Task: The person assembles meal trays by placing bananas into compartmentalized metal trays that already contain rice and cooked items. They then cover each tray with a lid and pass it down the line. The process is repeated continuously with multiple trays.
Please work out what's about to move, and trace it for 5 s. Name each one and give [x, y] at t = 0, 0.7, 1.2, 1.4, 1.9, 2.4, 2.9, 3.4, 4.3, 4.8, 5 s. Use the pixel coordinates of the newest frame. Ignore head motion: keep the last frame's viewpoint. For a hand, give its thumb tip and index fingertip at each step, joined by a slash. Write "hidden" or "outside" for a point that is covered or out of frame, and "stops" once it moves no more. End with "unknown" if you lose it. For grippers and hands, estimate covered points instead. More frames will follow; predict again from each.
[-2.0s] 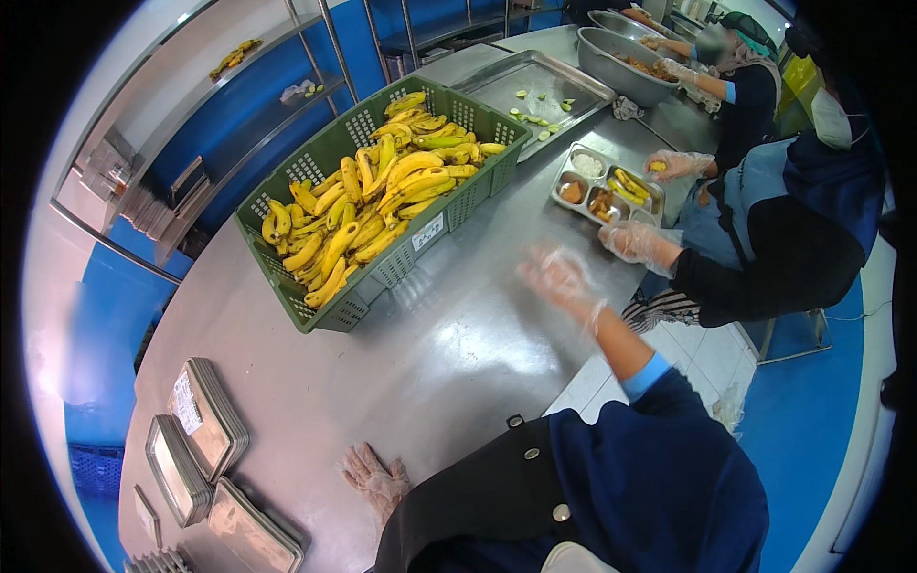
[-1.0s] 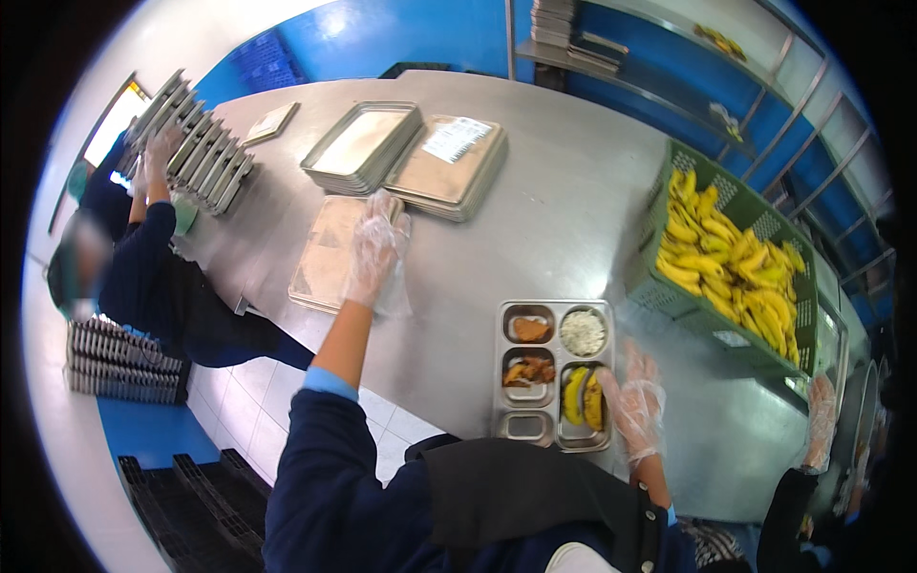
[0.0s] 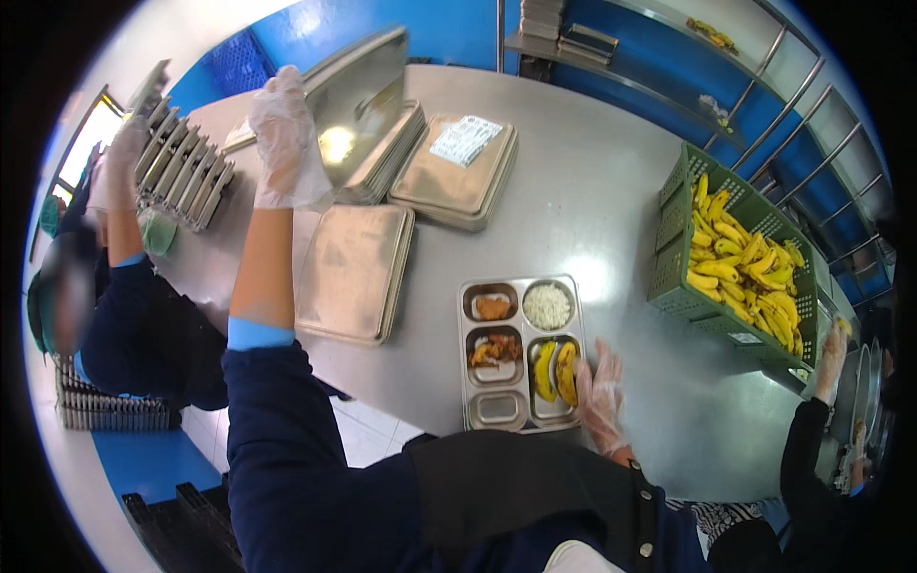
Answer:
metal compartment meal tray: [521, 352] [528, 368] [526, 360] [522, 356] [520, 347] [456, 297] [461, 307] stops
stained metal tray lid: [348, 109] [523, 330] [520, 347] [517, 343] [515, 334] [451, 288] [461, 301] stops
left hand: [303, 87]/[295, 85] [455, 383]/[463, 387] [477, 394]/[465, 379] [468, 381]/[448, 361] [534, 346]/[524, 299] [492, 317]/[499, 274] [582, 385]/[587, 348] [588, 392]/[592, 357] [589, 386]/[596, 355] [574, 375]/[585, 347] [576, 374]/[587, 346]
right hand: [586, 363]/[600, 339] [571, 317]/[582, 311] [570, 371]/[572, 364] [567, 364]/[562, 360] [550, 369]/[561, 352] [621, 407]/[622, 386] [672, 439]/[683, 427] [672, 439]/[682, 429] [675, 434]/[684, 421] unknown

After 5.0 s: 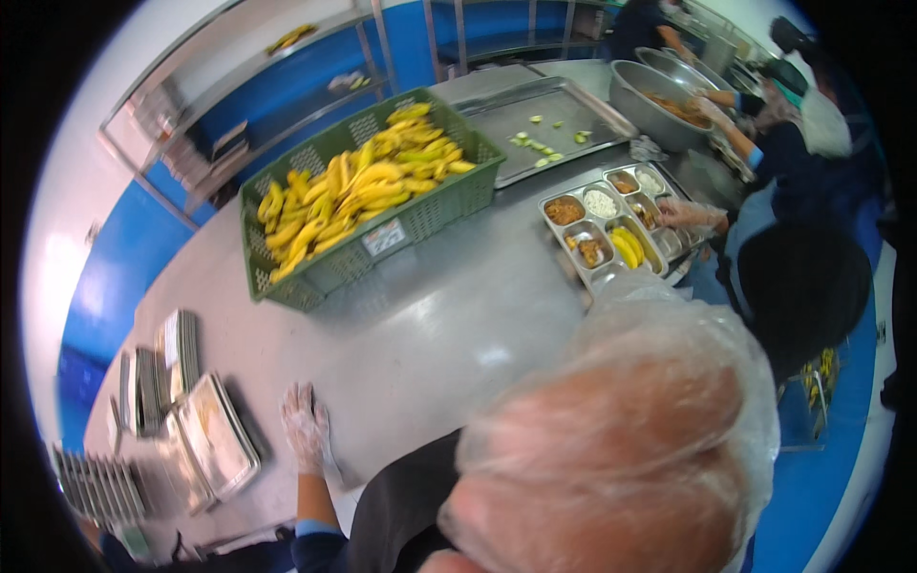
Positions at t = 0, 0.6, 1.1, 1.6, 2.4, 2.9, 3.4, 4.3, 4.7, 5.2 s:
metal compartment meal tray: [602, 236] [602, 236] [310, 405] [313, 405] [313, 405] [313, 405] [331, 410] [295, 414] [299, 408] [258, 437]
metal tray lid: hidden [129, 395] [129, 395] [129, 395] [138, 394] [124, 371] [296, 401] [274, 420] [284, 410] [247, 438]
metal compartment meal tray: [652, 205] [523, 269] [467, 314] [411, 345] [419, 339] [396, 352] [396, 352] [381, 363] [402, 356] [352, 379]
left hand: [318, 407]/[305, 383] [324, 402]/[304, 382] [344, 436]/[328, 416] [234, 408]/[228, 392] [148, 406]/[146, 403] [134, 424]/[131, 408] [299, 444]/[307, 434] [304, 422]/[259, 406] [323, 393]/[293, 365] [306, 421]/[272, 392]
right hand: outside [511, 248]/[517, 231] [460, 329]/[470, 319] [428, 335]/[428, 319] [441, 406]/[440, 390] [272, 377]/[274, 337] [337, 362]/[365, 346] [347, 394]/[356, 369] [438, 353]/[448, 325] [403, 362]/[401, 348]

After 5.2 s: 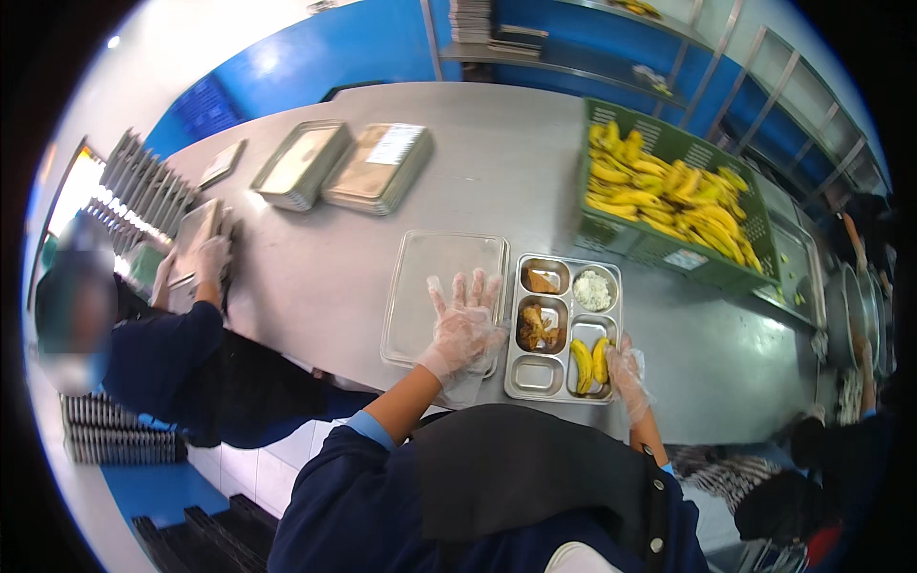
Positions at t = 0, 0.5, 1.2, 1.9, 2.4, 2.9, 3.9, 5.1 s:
metal compartment meal tray: [446, 305] [316, 266] stops
metal tray lid: [446, 301] [312, 262] stops
metal compartment meal tray: [565, 328] [418, 308] stops
metal tray lid: [298, 158] [298, 158] [298, 156] [303, 159] [300, 155] [299, 158] [462, 239] [550, 156]
left hand: [502, 329]/[492, 279] [359, 274]/[344, 248] [303, 184]/[303, 186] [297, 183]/[299, 183] [294, 176]/[296, 173] [300, 191]/[297, 191] [407, 218]/[412, 205] [544, 225]/[549, 194]
right hand: [608, 349]/[610, 336] [487, 324]/[499, 303] [516, 341]/[513, 328] [519, 346]/[513, 326] [519, 343]/[514, 326] [518, 342]/[512, 324] [508, 267]/[505, 259] [534, 183]/[534, 194]

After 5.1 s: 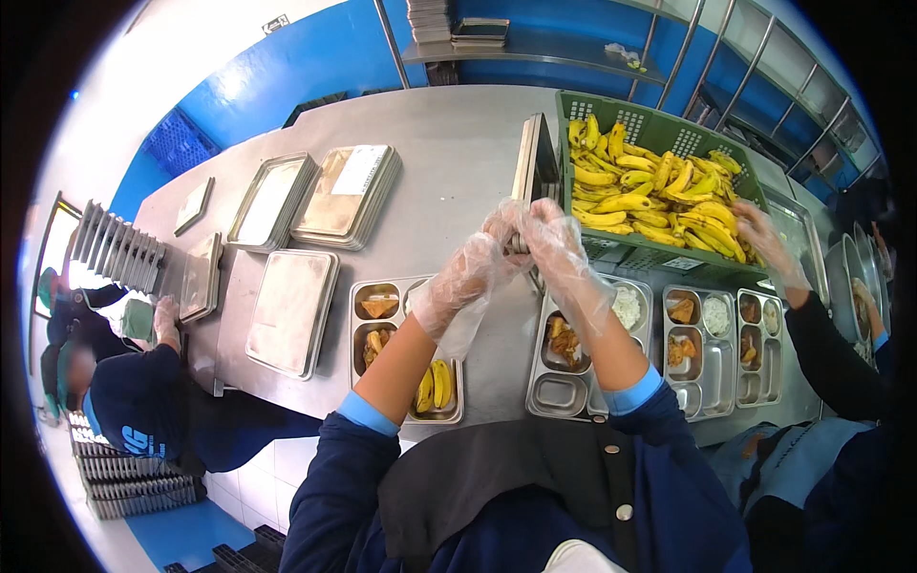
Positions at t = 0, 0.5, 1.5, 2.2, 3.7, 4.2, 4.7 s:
metal tray lid: [530, 179] [482, 175] [308, 310] [206, 494] [560, 410] [457, 390] [390, 381]
metal tray lid: [543, 175] [533, 174] [479, 170] [482, 197] [482, 197] [482, 197] [492, 204]
metal compartment meal tray: [587, 348] [587, 348] [587, 348] [587, 348] [555, 382] [475, 371] [404, 366]
left hand: [531, 255]/[533, 221] [508, 233]/[514, 206] [266, 368]/[259, 351] [473, 430]/[455, 384] [505, 359]/[512, 342] [437, 366]/[434, 355] [495, 390]/[482, 346]
right hand: [516, 211]/[517, 220] [493, 186]/[500, 204] [462, 215]/[465, 204] [468, 313]/[478, 295] [593, 362]/[621, 341] [528, 374]/[536, 356] [482, 268]/[490, 258]

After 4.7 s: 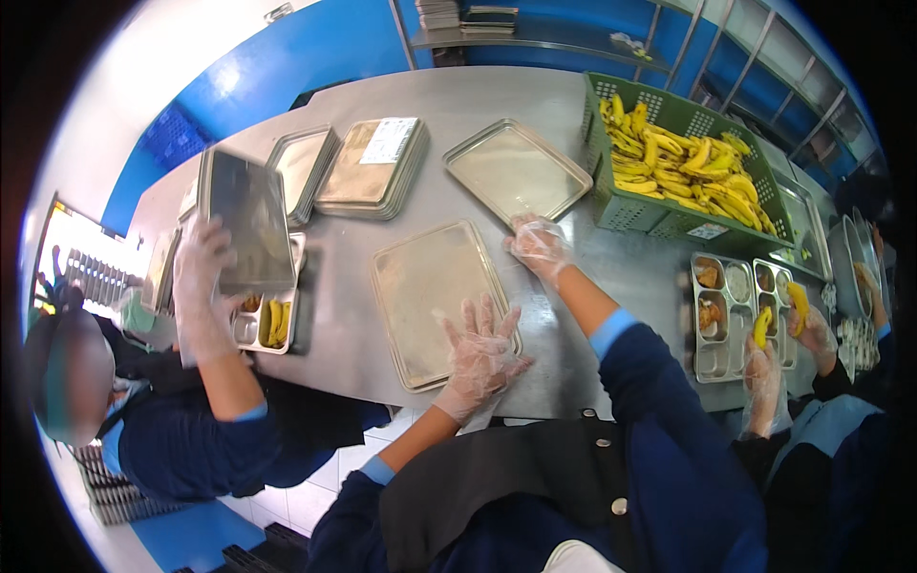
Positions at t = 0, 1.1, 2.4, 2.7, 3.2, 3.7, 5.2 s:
metal tray lid: [443, 302] [477, 300] hidden hidden hidden hidden hidden
metal tray lid: [516, 175] [681, 263] [493, 293] [529, 284] [615, 329] [566, 336] [267, 287]
metal compartment meal tray: [444, 309] [481, 308] hidden hidden hidden hidden hidden
metal compartment meal tray: [724, 318] [727, 318] [695, 308] [683, 307] [567, 340] [566, 342] [266, 293]
left hand: [527, 359]/[513, 313] [677, 335]/[676, 334] [644, 319]/[636, 326] [632, 318]/[627, 327] [504, 340]/[508, 344] [516, 369]/[502, 360] [443, 336]/[423, 309]
right hand: [509, 235]/[516, 227] [701, 373]/[694, 378] [680, 366]/[663, 370] [675, 365]/[657, 367] [670, 371]/[657, 362] [600, 399]/[609, 394] [614, 318]/[617, 312]

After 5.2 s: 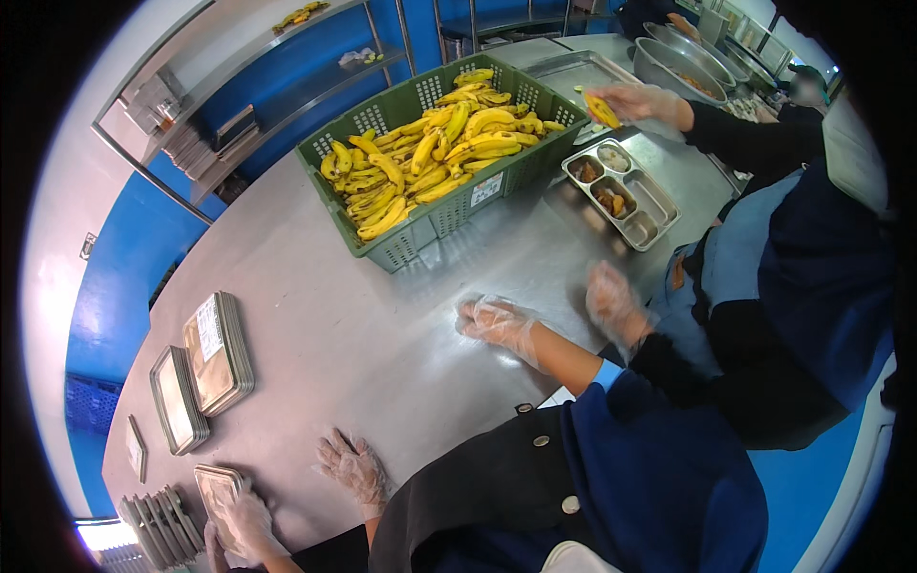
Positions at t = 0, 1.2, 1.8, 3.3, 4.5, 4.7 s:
metal compartment meal tray: [620, 193] [620, 193] [620, 193] [620, 193] [440, 331] [407, 352]
left hand: [360, 441]/[332, 432] [358, 446]/[331, 436] [355, 443]/[328, 432] [357, 446]/[329, 433] [372, 432]/[350, 420] [404, 403]/[390, 392]
right hand: [464, 330]/[467, 318] [469, 318]/[460, 296] [469, 318]/[461, 296] [480, 312]/[470, 298] [496, 305]/[493, 295] [438, 247]/[416, 236]

